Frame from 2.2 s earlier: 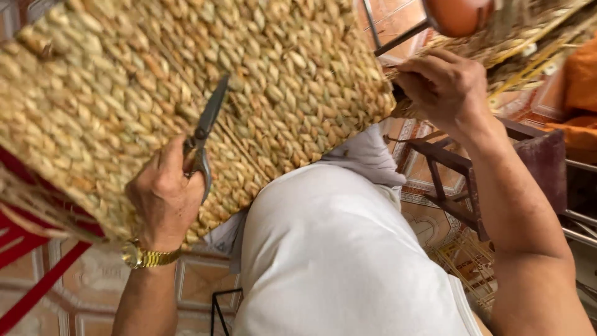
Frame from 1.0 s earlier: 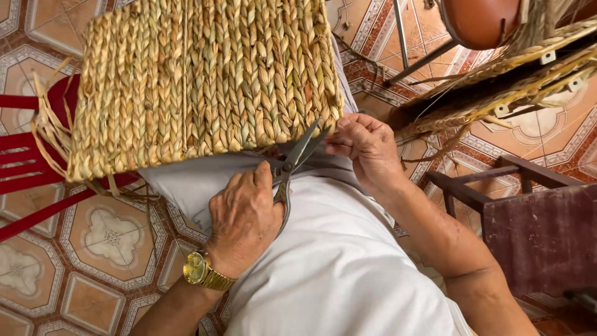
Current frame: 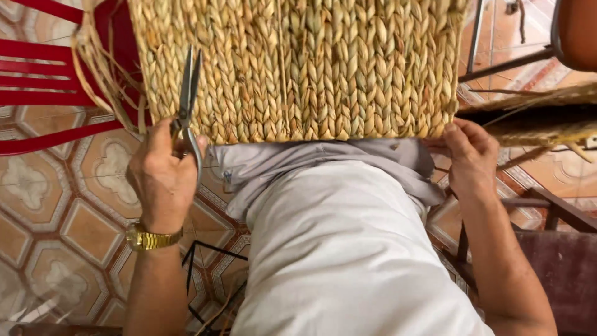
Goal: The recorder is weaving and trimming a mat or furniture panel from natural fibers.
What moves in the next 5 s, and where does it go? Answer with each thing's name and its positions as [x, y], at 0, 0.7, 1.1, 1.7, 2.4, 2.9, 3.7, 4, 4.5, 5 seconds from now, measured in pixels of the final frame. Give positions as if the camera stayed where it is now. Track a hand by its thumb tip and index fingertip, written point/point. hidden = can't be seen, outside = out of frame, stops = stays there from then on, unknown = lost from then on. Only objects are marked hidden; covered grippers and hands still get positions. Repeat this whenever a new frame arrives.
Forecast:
woven water-hyacinth panel: [294, 56] [293, 56] [299, 61] [290, 58] [294, 60] [334, 61] [305, 61] [335, 62] [330, 56] [314, 59]
metal scissors: [184, 116] [286, 140] [291, 138] [299, 135] [310, 135] [335, 136] [319, 145] [293, 124] [295, 129] [310, 100]
left hand: [203, 136]/[183, 124] [266, 161]/[266, 130] [267, 144]/[269, 131] [274, 154]/[275, 126] [282, 146]/[286, 129] [305, 146]/[308, 129] [289, 142]/[295, 125] [281, 135]/[281, 120] [269, 145]/[273, 118] [285, 108]/[285, 88]
right hand: [450, 127]/[443, 123] [336, 97]/[330, 83] [333, 104]/[338, 98] [356, 89]/[354, 87] [358, 91]/[366, 92] [382, 103]/[385, 103] [434, 89]/[433, 92] [418, 119]/[420, 115] [350, 88]/[348, 82] [359, 59]/[367, 61]

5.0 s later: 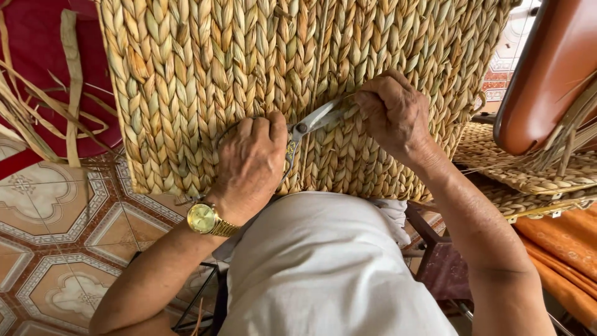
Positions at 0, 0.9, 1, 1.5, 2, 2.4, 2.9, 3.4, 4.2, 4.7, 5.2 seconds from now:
woven water-hyacinth panel: [308, 84] [302, 87] [302, 88] [303, 87] [297, 90] [299, 92] [307, 87] [294, 76] [297, 65] [292, 67] [298, 74]
metal scissors: [300, 129] [304, 134] [309, 132] [308, 122] [321, 143] [327, 145] [335, 152] [210, 91] [150, 29] [164, 1] [129, 9]
left hand: [271, 136]/[272, 114] [276, 138]/[274, 117] [283, 139]/[282, 114] [291, 130]/[289, 120] [291, 141]/[296, 118] [297, 143]/[303, 121] [306, 155]/[302, 138] [182, 108]/[169, 76] [117, 53]/[93, 5] [126, 13]/outside [119, 61]/outside
right hand: [360, 92]/[367, 94] [415, 77]/[411, 77] [394, 87]/[387, 84] [409, 115]/[410, 115] [383, 132]/[386, 131] [384, 132]/[388, 132] [419, 114]/[418, 113] [281, 40]/[289, 31] outside outside outside

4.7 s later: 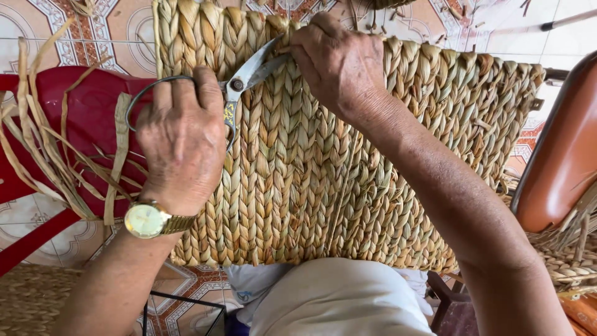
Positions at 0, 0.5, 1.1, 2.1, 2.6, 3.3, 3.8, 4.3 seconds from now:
woven water-hyacinth panel: [343, 145] [352, 157] [352, 158] [348, 165] [342, 166] [353, 160] [349, 161] [342, 171]
metal scissors: [236, 85] [209, 100] [276, 212] [283, 197] [284, 171] [291, 134] [309, 125] [355, 126]
left hand: [201, 95]/[195, 68] [191, 141]/[170, 88] [242, 216]/[249, 190] [253, 199]/[256, 183] [250, 193]/[259, 156] [259, 156]/[261, 120] [282, 145]/[286, 125] [333, 134]/[330, 129]
right hand: [296, 44]/[302, 45] [388, 4]/[379, 20] [346, 201]/[355, 195] [343, 206]/[347, 202] [416, 156]/[432, 139] [435, 120]/[442, 118] [434, 113]/[435, 111] [449, 112]/[442, 116]

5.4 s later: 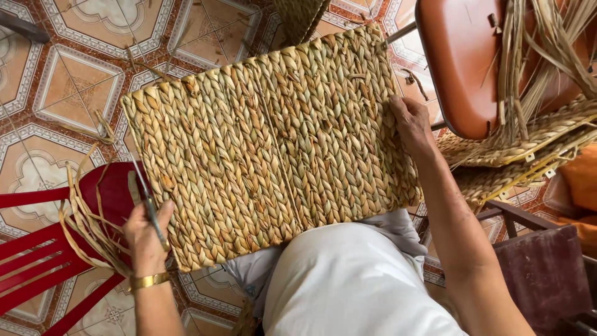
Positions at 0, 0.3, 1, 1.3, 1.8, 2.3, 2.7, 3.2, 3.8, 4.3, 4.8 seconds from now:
woven water-hyacinth panel: [272, 146] [243, 101] [281, 105] [289, 112] [287, 138] [290, 142] [291, 142] [295, 146] [297, 147] [286, 144] [295, 142]
metal scissors: [147, 201] [63, 171] [69, 126] [73, 132] [169, 196] [187, 204] [190, 188] [244, 239] [204, 231] [174, 238] [195, 214]
left hand: [170, 201]/[163, 202] [110, 165]/[98, 159] [100, 117]/[82, 111] [107, 122]/[83, 116] [193, 202]/[169, 195] [207, 210]/[184, 203] [205, 198]/[182, 190] [221, 259]/[222, 226] [207, 250]/[209, 235] [170, 265]/[153, 237] [194, 230]/[180, 212]
right hand: [395, 99]/[389, 107] [401, 48]/[397, 57] [434, 58]/[427, 68] [444, 58]/[437, 68] [404, 58]/[400, 63] [357, 228]/[358, 223] [299, 191]/[289, 190] [301, 201]/[289, 193] [304, 198]/[291, 192] [298, 207]/[286, 193] [308, 209]/[300, 208]

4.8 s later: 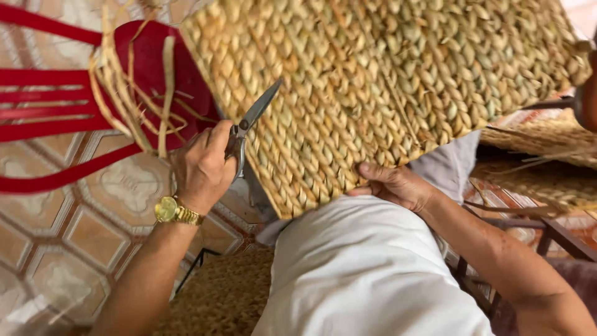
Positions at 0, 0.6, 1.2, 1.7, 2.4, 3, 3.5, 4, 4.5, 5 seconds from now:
woven water-hyacinth panel: [378, 79] [375, 76] [370, 73] [372, 67] [370, 72] [372, 75] [373, 67] [369, 63] stops
metal scissors: [243, 127] [307, 121] [308, 115] [312, 118] [315, 135] [323, 138] [326, 137] [291, 105] [295, 109] [283, 100]
left hand: [236, 144]/[228, 119] [277, 121]/[289, 104] [280, 111]/[290, 95] [284, 114]/[293, 105] [288, 129]/[294, 112] [298, 135]/[302, 123] [298, 137]/[307, 120] [267, 108]/[265, 95] [268, 113]/[268, 100] [261, 112]/[258, 90]
right hand: [365, 162]/[352, 158] [370, 111]/[368, 104] [368, 110]/[374, 118] [370, 126]/[366, 127] [405, 114]/[402, 107] [390, 117]/[389, 107] [365, 125]/[368, 115] [345, 84]/[347, 77] [345, 86]/[347, 80] [337, 71]/[336, 66]

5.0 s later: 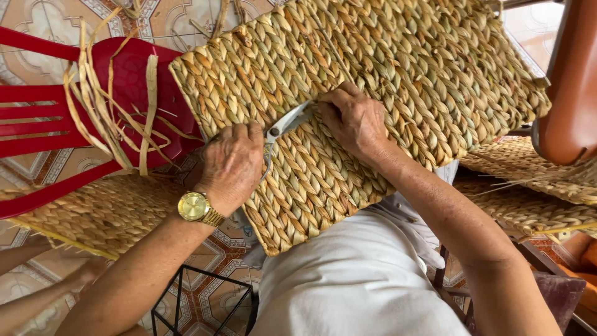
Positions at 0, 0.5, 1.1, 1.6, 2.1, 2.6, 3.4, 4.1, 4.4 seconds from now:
woven water-hyacinth panel: [354, 98] [356, 98] [342, 94] [345, 91] [343, 93] [339, 90] stops
metal scissors: [273, 133] [275, 132] [167, 138] [177, 104] [182, 124] [217, 149] [195, 200] [206, 182] [199, 190]
left hand: [252, 145]/[248, 124] [253, 145]/[249, 136] [187, 139]/[175, 145] [199, 103]/[187, 102] [189, 137]/[167, 125] [201, 177]/[191, 147] [188, 223]/[180, 207] [186, 204]/[189, 209] [185, 208]/[184, 212]
right hand: [325, 106]/[324, 101] [329, 107]/[332, 104] [328, 96]/[342, 110] [309, 95]/[311, 96] [253, 105]/[252, 101] [244, 106]/[249, 102] [249, 108]/[248, 99] [245, 147]/[241, 139] [245, 152]/[235, 147]

